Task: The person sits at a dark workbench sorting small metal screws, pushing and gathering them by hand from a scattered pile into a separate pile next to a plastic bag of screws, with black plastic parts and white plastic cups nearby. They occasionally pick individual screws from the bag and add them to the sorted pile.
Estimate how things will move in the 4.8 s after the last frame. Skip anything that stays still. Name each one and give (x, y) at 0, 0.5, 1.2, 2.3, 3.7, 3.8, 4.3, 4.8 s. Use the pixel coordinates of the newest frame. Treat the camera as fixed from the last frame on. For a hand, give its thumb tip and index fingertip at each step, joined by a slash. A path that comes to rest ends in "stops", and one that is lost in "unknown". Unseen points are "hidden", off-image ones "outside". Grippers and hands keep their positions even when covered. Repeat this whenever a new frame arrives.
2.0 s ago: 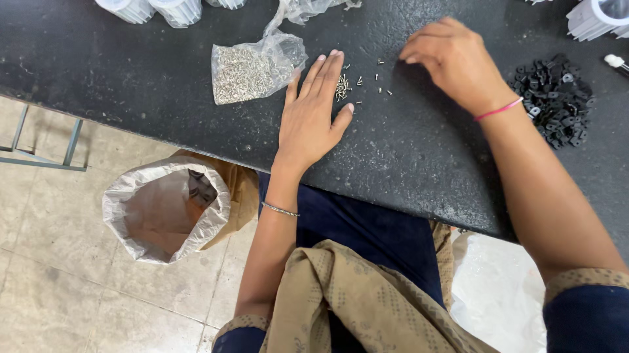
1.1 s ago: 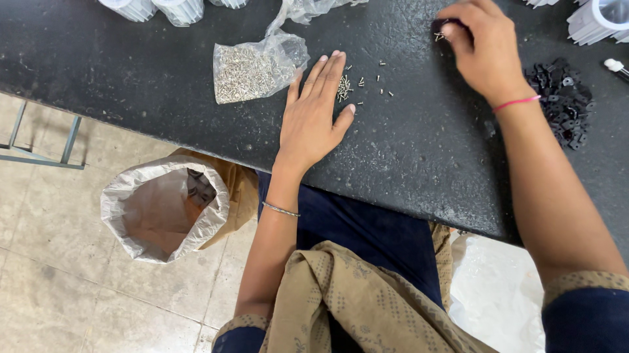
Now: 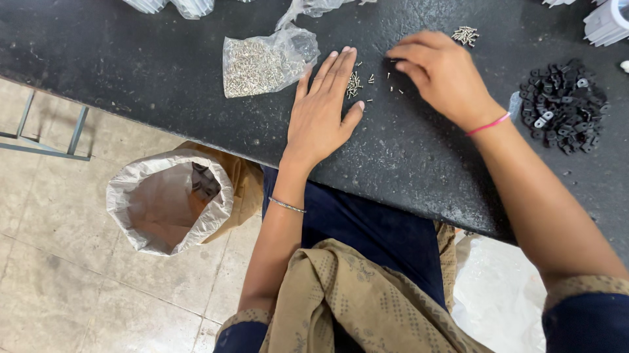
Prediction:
left hand: (359, 106)/(350, 49) (358, 106)/(347, 50) (356, 106)/(346, 50) (359, 106)/(350, 50) (360, 106)/(353, 51) (361, 105)/(354, 49) (353, 90)/(347, 45) (354, 95)/(347, 46)
right hand: (403, 67)/(396, 57) (383, 77)/(377, 71) (382, 75)/(374, 63) (439, 44)/(434, 44) (466, 47)/(461, 39) (459, 46)/(456, 38) (377, 111)/(374, 93) (409, 96)/(405, 87)

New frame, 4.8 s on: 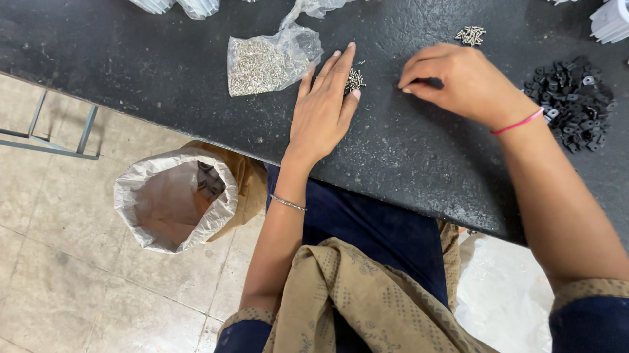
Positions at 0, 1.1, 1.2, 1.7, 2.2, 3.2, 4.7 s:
left hand: (356, 92)/(349, 44) (340, 90)/(335, 40) (339, 91)/(334, 40) (342, 90)/(335, 41) (344, 92)/(337, 43) (349, 92)/(340, 42) (339, 90)/(337, 42)
right hand: (411, 93)/(407, 85) (373, 78)/(363, 68) (375, 84)/(366, 75) (366, 93)/(365, 85) (396, 87)/(395, 79) (432, 67)/(436, 62) (400, 69)/(397, 62)

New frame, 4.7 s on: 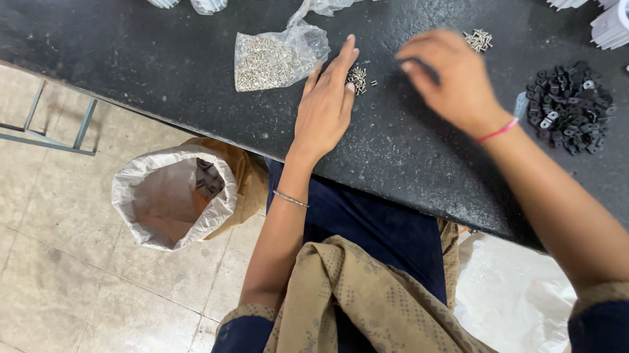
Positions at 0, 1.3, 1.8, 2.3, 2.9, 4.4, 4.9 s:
pinch of small metal screws: hidden hidden hidden hidden (378, 66) (427, 58) (454, 49)
left hand: (347, 86)/(348, 38) (351, 88)/(352, 35) (350, 90)/(350, 36) (350, 91)/(348, 38) (351, 92)/(347, 37) (360, 88)/(360, 33) (362, 90)/(361, 34)
right hand: (409, 66)/(406, 59) (400, 73)/(391, 67) (384, 67)/(379, 51) (377, 66)/(376, 57) (385, 67)/(384, 58) (439, 52)/(427, 47) (444, 53)/(443, 49)

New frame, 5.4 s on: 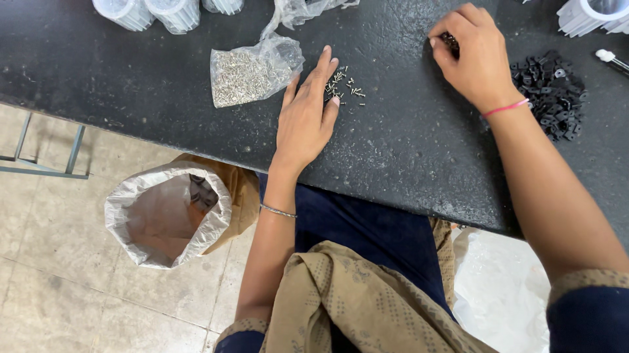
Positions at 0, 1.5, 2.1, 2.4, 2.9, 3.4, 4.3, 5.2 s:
right hand: (443, 44)/(441, 43) (383, 75)/(371, 67) (375, 89)/(368, 78) (377, 84)/(373, 75) (371, 88)/(371, 79) (376, 71)/(376, 66) (373, 93)/(371, 73) (383, 96)/(374, 89)

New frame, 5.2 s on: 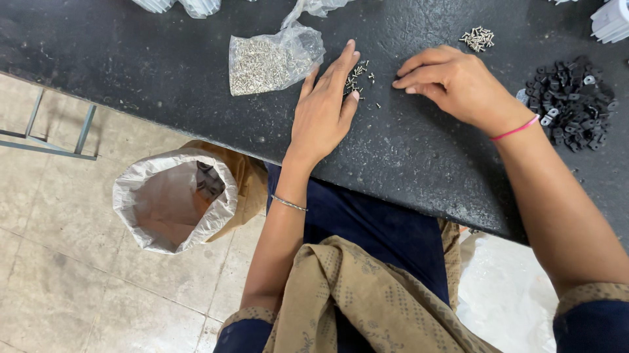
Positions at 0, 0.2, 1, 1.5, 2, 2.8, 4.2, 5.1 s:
pinch of small metal screws: (407, 79) (409, 81) hidden hidden (478, 39) hidden hidden hidden
right hand: (408, 93)/(399, 85) (403, 96)/(402, 82) (413, 91)/(408, 82) (457, 44)/(455, 40) (473, 45)/(471, 40) (374, 87)/(369, 77) (386, 107)/(372, 94) (433, 49)/(436, 47)

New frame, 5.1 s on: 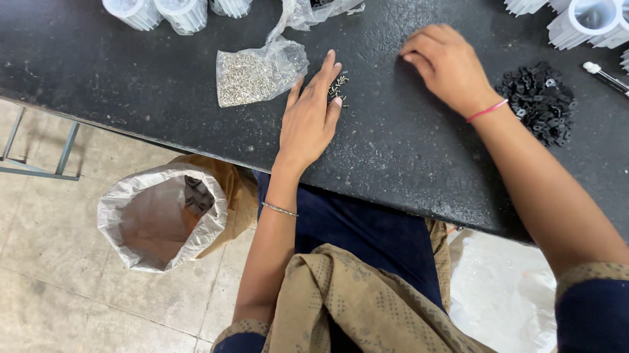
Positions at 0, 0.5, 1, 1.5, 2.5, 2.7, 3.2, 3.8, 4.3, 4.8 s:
pinch of small metal screws: hidden hidden hidden hidden (357, 76) (356, 77) (368, 67) hidden hidden hidden
left hand: (335, 100)/(328, 51) (337, 99)/(327, 50) (319, 87)/(307, 44) (318, 86)/(303, 43) (326, 88)/(310, 42) stops
right hand: (408, 58)/(411, 55) (442, 52)/(438, 48) (421, 50)/(415, 45) (357, 88)/(338, 82) (364, 77)/(357, 68) (362, 79)/(357, 69) (378, 67)/(373, 65) (379, 64)/(371, 61) (357, 83)/(354, 77) (377, 73)/(375, 68)

